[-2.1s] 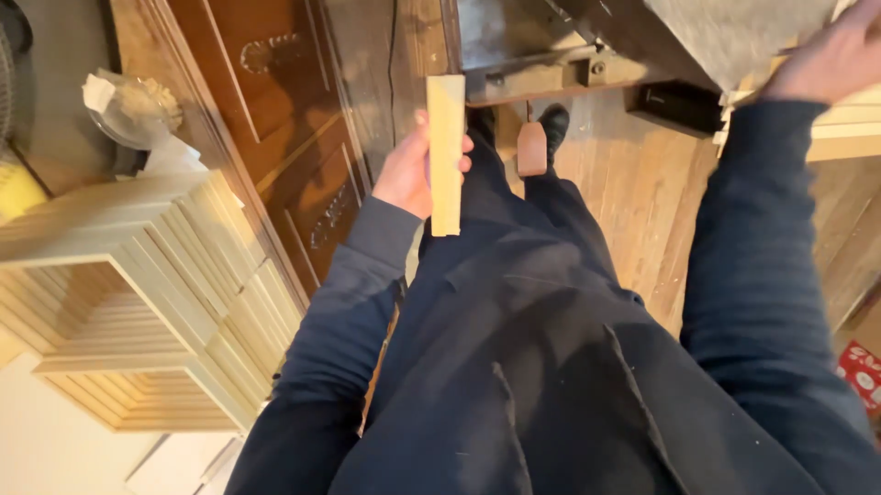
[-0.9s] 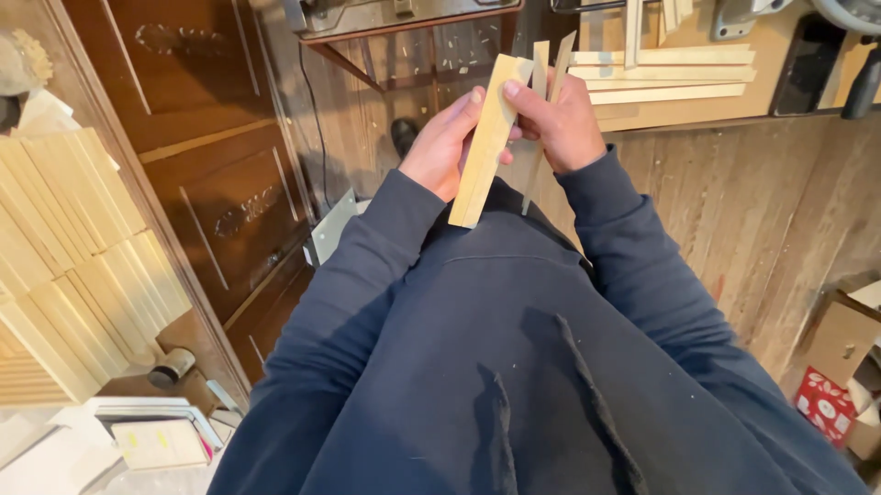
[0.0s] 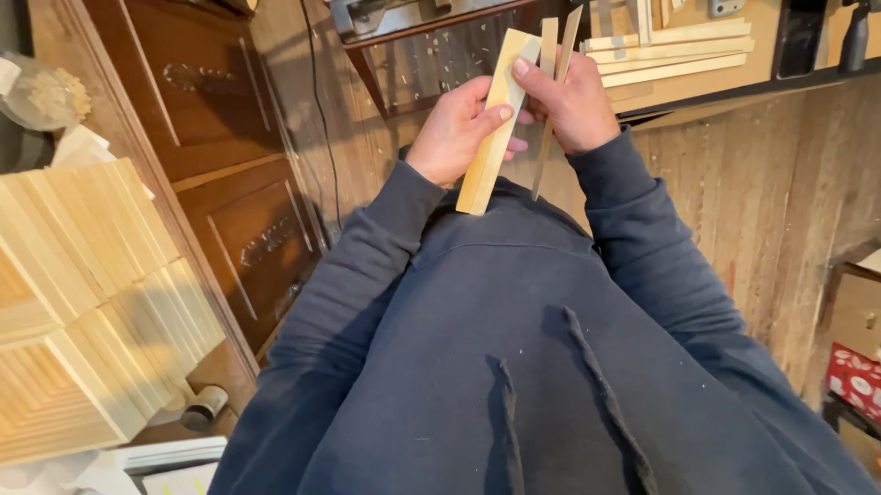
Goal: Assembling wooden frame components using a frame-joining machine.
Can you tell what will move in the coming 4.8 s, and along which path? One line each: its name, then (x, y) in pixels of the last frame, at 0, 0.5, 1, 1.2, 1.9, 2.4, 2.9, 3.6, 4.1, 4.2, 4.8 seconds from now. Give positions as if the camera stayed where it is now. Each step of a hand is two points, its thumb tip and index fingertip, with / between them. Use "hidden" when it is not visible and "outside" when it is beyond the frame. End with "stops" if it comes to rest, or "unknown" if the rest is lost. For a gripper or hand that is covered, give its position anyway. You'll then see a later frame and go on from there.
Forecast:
short wooden strip: (489, 124) (466, 92) (468, 96) (476, 98) (642, 12) outside (615, 31) (619, 32) (619, 33) (615, 32) (605, 10)
long wooden molding strip: (507, 121) (489, 81) (493, 76) (497, 74) outside outside outside outside outside (741, 1) (659, 38)
bunch of mitred wooden strips: (553, 94) (539, 82) (540, 81) (567, 83) (650, 168) (700, 101) (761, 28) (746, 20) (751, 15) (754, 15) (686, 40)
left hand: (505, 106)/(517, 93) (494, 32)/(515, 27) (493, 41)/(514, 27) (498, 55)/(516, 42) outside outside (630, 9)/outside (635, 12)/(631, 0) (633, 13)/(630, 4) (630, 11)/(627, 3) (636, 9)/outside
right hand: (521, 65)/(512, 71) (524, 9)/(523, 34) (535, 9)/(528, 31) (584, 18)/(570, 36) (617, 155)/(609, 148) (680, 81)/(666, 80) (726, 16)/(740, 3) (718, 15)/outside (722, 8)/outside (733, 10)/(750, 3) (698, 5)/(669, 18)

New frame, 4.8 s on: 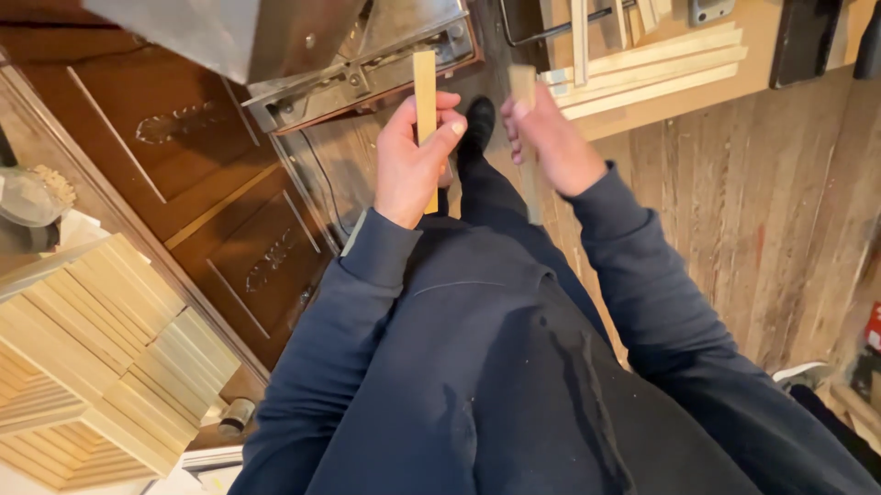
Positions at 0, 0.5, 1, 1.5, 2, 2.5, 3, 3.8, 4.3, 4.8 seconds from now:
short wooden strip: (427, 131) (378, 174) (315, 186) (283, 187) (373, 187) (428, 45) (395, 63) (430, 44) (437, 34) (444, 28)
long wooden molding strip: (520, 117) (395, 210) (350, 194) (310, 187) hidden hidden hidden hidden hidden hidden
bunch of mitred wooden strips: (527, 135) (456, 213) (396, 229) (399, 214) (454, 68) outside hidden hidden hidden hidden
left hand: (457, 125)/(453, 103) (406, 186)/(408, 148) (338, 186)/(349, 174) (281, 169)/(312, 164) (389, 206)/(372, 177) (402, 52)/(397, 44) (370, 53)/(360, 23) (419, 43)/(418, 34) (437, 25)/(436, 18) (409, 19)/(402, 7)
right hand: (526, 104)/(511, 111) (401, 202)/(412, 185) (345, 213)/(339, 201) (346, 199)/(348, 187) (392, 98)/(378, 57) (418, 37)/(420, 3) outside outside outside outside

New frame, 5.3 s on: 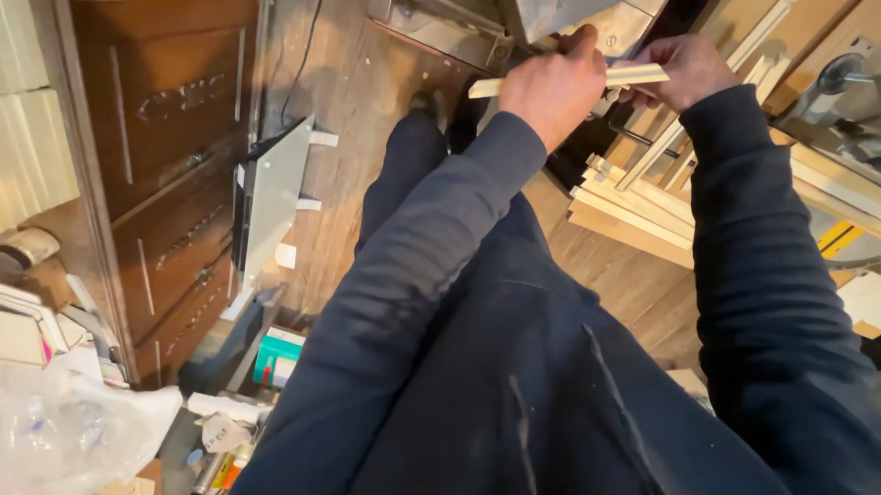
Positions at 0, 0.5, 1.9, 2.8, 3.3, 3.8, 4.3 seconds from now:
short wooden strip: (569, 80) (567, 78) (268, 60) (301, 49) (416, 149) (431, 112) (407, 83)
long wooden molding strip: hidden hidden (285, 76) outside (240, 43) (407, 104) (393, 117)
bunch of mitred wooden strips: hidden hidden (472, 145) outside outside (364, 95) (341, 64)
left hand: (574, 74)/(574, 58) (573, 71)/(573, 57) (310, 52)/(326, 53) outside outside (407, 101)/(405, 106) (383, 61)/(382, 42)
right hand: (622, 70)/(623, 78) (625, 70)/(627, 77) (495, 166)/(488, 185) (362, 126)/(373, 134) (461, 182)/(474, 161) (445, 84)/(452, 59) (411, 124)/(409, 59)

